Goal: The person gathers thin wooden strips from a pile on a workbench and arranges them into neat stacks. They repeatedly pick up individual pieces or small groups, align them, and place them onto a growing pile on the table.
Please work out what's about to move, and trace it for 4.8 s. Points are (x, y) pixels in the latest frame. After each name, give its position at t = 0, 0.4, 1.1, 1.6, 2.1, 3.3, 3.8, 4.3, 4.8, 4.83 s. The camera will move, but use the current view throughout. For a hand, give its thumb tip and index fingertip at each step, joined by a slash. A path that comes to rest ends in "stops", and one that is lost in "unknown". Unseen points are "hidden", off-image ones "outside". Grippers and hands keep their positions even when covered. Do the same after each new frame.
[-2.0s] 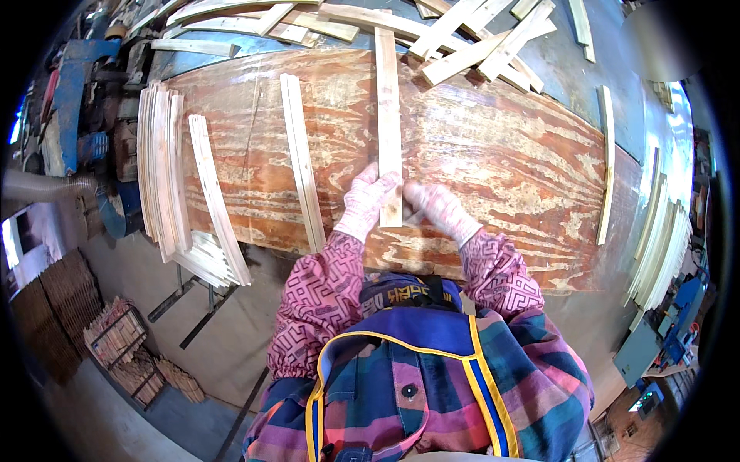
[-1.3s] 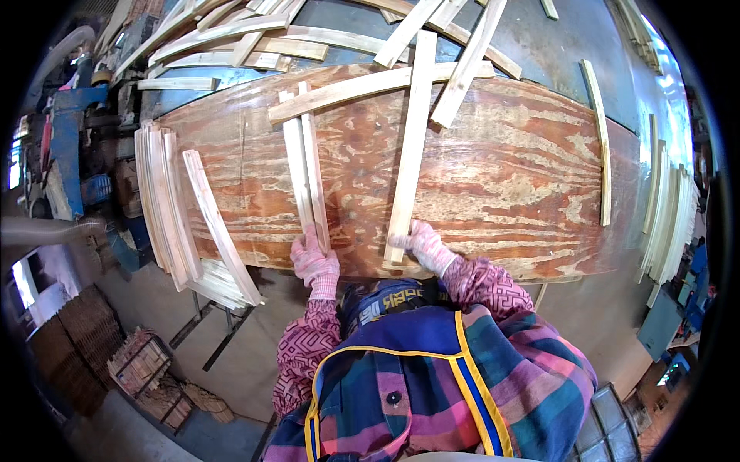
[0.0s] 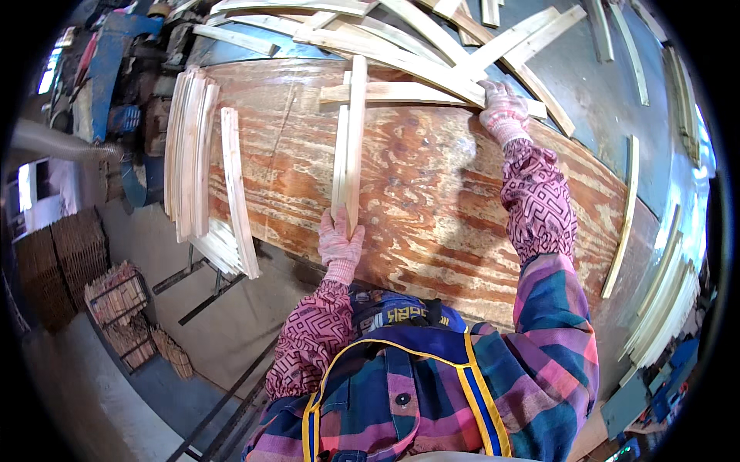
pale wooden strip: (356, 141) (330, 148) (337, 169) (337, 169) (337, 169) (337, 169) hidden hidden hidden hidden
pale wooden strip: (393, 58) (465, 127) (232, 338) (180, 286) (188, 257) hidden hidden hidden hidden hidden
pale wooden strip: (425, 94) (493, 155) (438, 177) (465, 131) (508, 133) (598, 236) stops
pale wooden strip: hidden hidden hidden hidden hidden (379, 208) (371, 197) (367, 213) (357, 227) (358, 228)
pale wooden strip: hidden hidden hidden hidden hidden (491, 59) (491, 59) (491, 49) (459, 186) (457, 190)
left hand: (361, 229)/(338, 204) (352, 230)/(330, 205) (345, 279)/(356, 258) (241, 283)/(243, 283) (237, 259)/(241, 258) (378, 252)/(378, 234) (363, 257)/(363, 239) (363, 238)/(369, 224) (338, 245)/(384, 235) (342, 246)/(386, 238)
right hand: (491, 109)/(484, 82) (495, 206)/(512, 192) (418, 254)/(429, 248) (436, 233)/(452, 215) (463, 252)/(479, 227) (393, 263)/(389, 277) (477, 112)/(507, 101) (483, 81)/(501, 69) (434, 275)/(461, 241) (433, 274)/(460, 242)

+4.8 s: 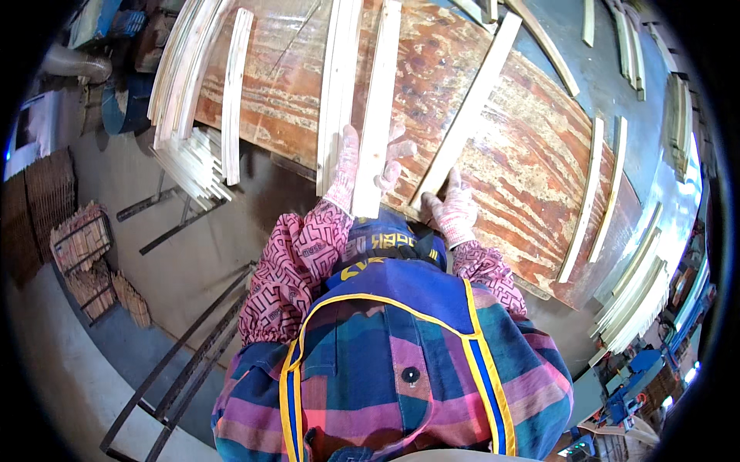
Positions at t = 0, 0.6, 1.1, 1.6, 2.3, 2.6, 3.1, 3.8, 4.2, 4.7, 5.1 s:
pale wooden strip: (378, 107) (383, 120) (361, 99) (244, 76) (239, 89) stops
pale wooden strip: (468, 110) (466, 115) (463, 112) (350, 91) (351, 67) (351, 67) hidden hidden hidden hidden hidden
pale wooden strip: hidden (462, 16) (462, 16) (462, 16) (437, 85) (378, 63) (361, 62) (361, 62) (361, 62) hidden hidden
pale wooden strip: hidden hidden hidden outside outside (554, 56) (531, 60) (439, 24) (382, 62) (370, 69) (370, 69)
left hand: (356, 126)/(399, 131) (376, 173)/(375, 148) (356, 170)/(355, 151) (250, 142)/(231, 121) (416, 120)/(412, 108) (363, 144)/(354, 126) (436, 118)/(440, 78) (436, 66)/(421, 54) (375, 141)/(371, 111) (434, 29)/(434, 29) (389, 44)/(385, 37)
right hand: (430, 194)/(460, 167) (423, 145)/(471, 128) (426, 162)/(439, 148) (363, 143)/(369, 132) (412, 160)/(412, 154) (540, 59)/(532, 67) (488, 83)/(484, 83) (421, 113)/(423, 115) outside (443, 4)/outside outside

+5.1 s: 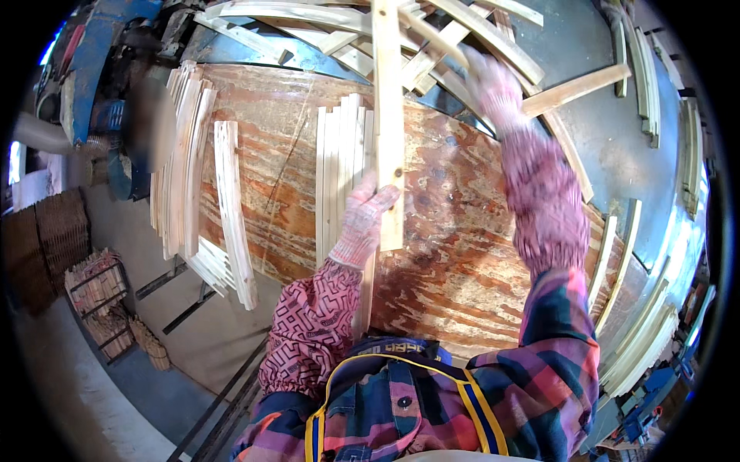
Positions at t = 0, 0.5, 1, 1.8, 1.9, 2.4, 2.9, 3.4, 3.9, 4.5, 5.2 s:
knotty yellowish wooden strip: (388, 118) (243, 185) (237, 210) stops
pale wooden strip: (437, 37) (441, 132) (401, 189) hidden hidden hidden hidden hidden hidden hidden hidden
small bunch of wooden strips: hidden hidden (358, 205) (393, 203) (398, 201) (352, 220) stops
thin pale wooden strip: hidden (318, 216) (318, 216) (318, 216) (318, 216) (287, 173) (308, 215) (245, 250) (197, 286) (194, 254) hidden
pale wooden strip: hidden hidden hidden hidden hidden (314, 24) (346, 42) (422, 183) hidden hidden (371, 212)
left hand: (390, 192)/(386, 172) (258, 260)/(235, 242) (384, 264)/(388, 233) (388, 292)/(363, 258) (394, 286)/(363, 249) (311, 257)/(296, 233) (322, 260)/(304, 225) (262, 283)/(256, 267) (213, 294)/(210, 293) (209, 267)/(211, 264) (199, 294)/(185, 294)
right hand: (472, 73)/(469, 53) (458, 254)/(477, 219) (392, 287)/(391, 275) (386, 212)/(400, 193) (389, 212)/(398, 196) (362, 174)/(372, 152) (438, 94)/(444, 59) (454, 252)/(437, 250) (418, 303)/(432, 290) (469, 307)/(491, 295) (421, 177)/(458, 166)

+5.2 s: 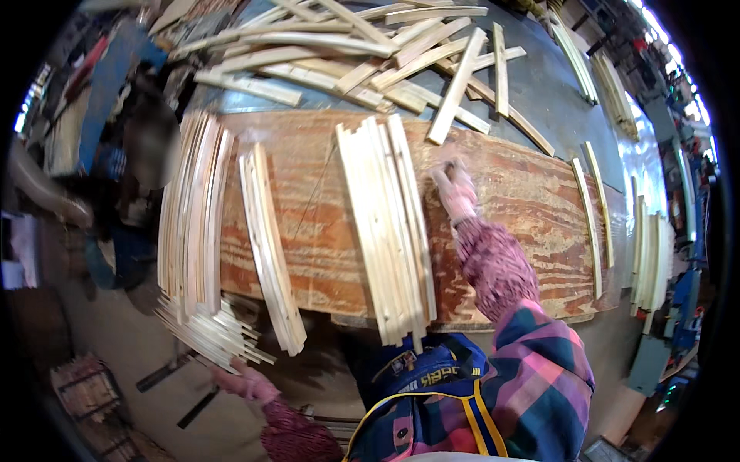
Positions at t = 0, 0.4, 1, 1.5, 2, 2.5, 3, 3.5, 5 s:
pale wooden strip: (457, 84) (469, 102) (375, 179) (367, 198) (390, 181) hidden hidden hidden hidden
pale wooden strip: (501, 69) (501, 69) (515, 64) (578, 193) (580, 201) (581, 209) stops
reddish wooden strip: hidden hidden hidden (497, 111) (498, 117) (485, 175) (401, 211) hidden hidden
pale wooden strip: hidden hidden (492, 41) (492, 41) (521, 98) (516, 141) (520, 157) (502, 196) (467, 196)
left hand: (232, 357)/(212, 362) (395, 255)/(376, 240) (393, 279)/(375, 274) (385, 285)/(354, 281) (409, 255)/(385, 239) (515, 222)/(508, 221) (447, 299)/(422, 282) (474, 270)/(451, 249) (472, 251)/(458, 234)
right hand: (438, 175)/(459, 163) (454, 162)/(453, 156) (490, 106)/(507, 107) (580, 266)/(591, 249) (556, 159)/(561, 147) (528, 189)/(528, 190) (520, 157)/(516, 145) (507, 211)/(491, 189) (493, 151)/(489, 146)

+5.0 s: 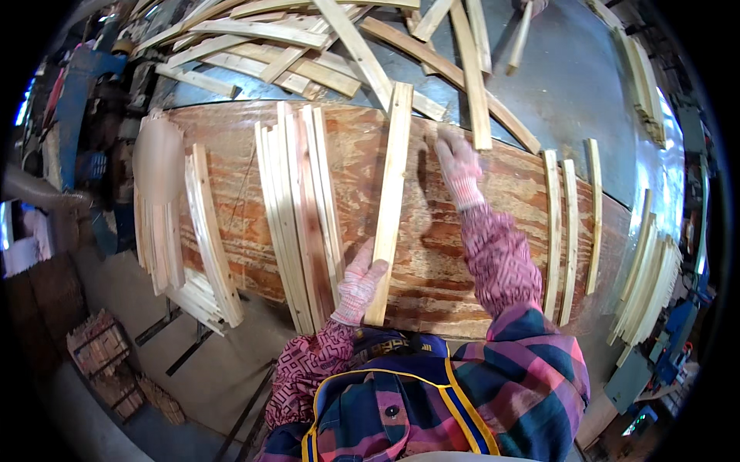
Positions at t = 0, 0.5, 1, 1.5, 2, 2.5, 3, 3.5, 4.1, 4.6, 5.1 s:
pale wooden strip: (391, 199) (399, 221) (317, 259) (223, 230) (216, 201) (211, 191) hidden hidden hidden hidden hidden
pale wooden strip: (356, 49) (333, 22) outside (446, 142) (565, 227) stops
pale wooden strip: hidden hidden hidden hidden (374, 28) (403, 40) (375, 154) (302, 194) (306, 205) hidden hidden
pale wooden strip: hidden hidden hidden (365, 80) (365, 80) (365, 80) (365, 80) (397, 98) (396, 205) (365, 207) (330, 201)
left hand: (386, 262)/(379, 239) (393, 198)/(403, 184) (347, 254)/(371, 254) (230, 242)/(218, 239) (223, 233)/(203, 211) (230, 218)/(208, 196) (386, 193)/(380, 186) (320, 281)/(295, 255) (408, 258)/(407, 249) (372, 298)/(358, 279) (351, 297)/(341, 275)
right hand: (439, 143)/(439, 134) (373, 87)/(376, 76) (423, 60)/(408, 44) (446, 226)/(474, 200) (467, 159)/(487, 133) (450, 87)/(452, 73) (413, 148)/(420, 144) (457, 151)/(462, 134) (414, 145)/(432, 138) (450, 111)/(463, 111) (441, 74)/(454, 54)

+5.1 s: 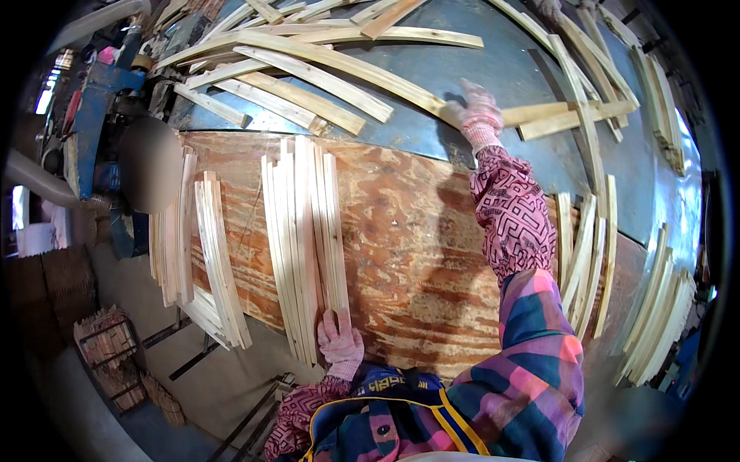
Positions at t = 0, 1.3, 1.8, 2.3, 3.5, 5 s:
yellowish wooden strip: (358, 67) (361, 199) (236, 242) (236, 262) stops
tan wooden strip: (538, 112) (447, 210) (433, 257) (374, 318) (389, 292) hidden
pale wooden strip: (584, 115) (584, 115) (584, 115) (584, 115) (498, 314) (288, 271)
left hand: (351, 331)/(342, 309) (372, 278)/(367, 256) (251, 316)/(235, 304) (306, 344)/(320, 316) (362, 342)/(354, 318) (348, 308)/(332, 287)
right hand: (452, 107)/(467, 84) (424, 296)/(430, 296) (417, 308)/(445, 290) (373, 349)/(371, 329) (472, 296)/(474, 279) (424, 199)/(433, 184)

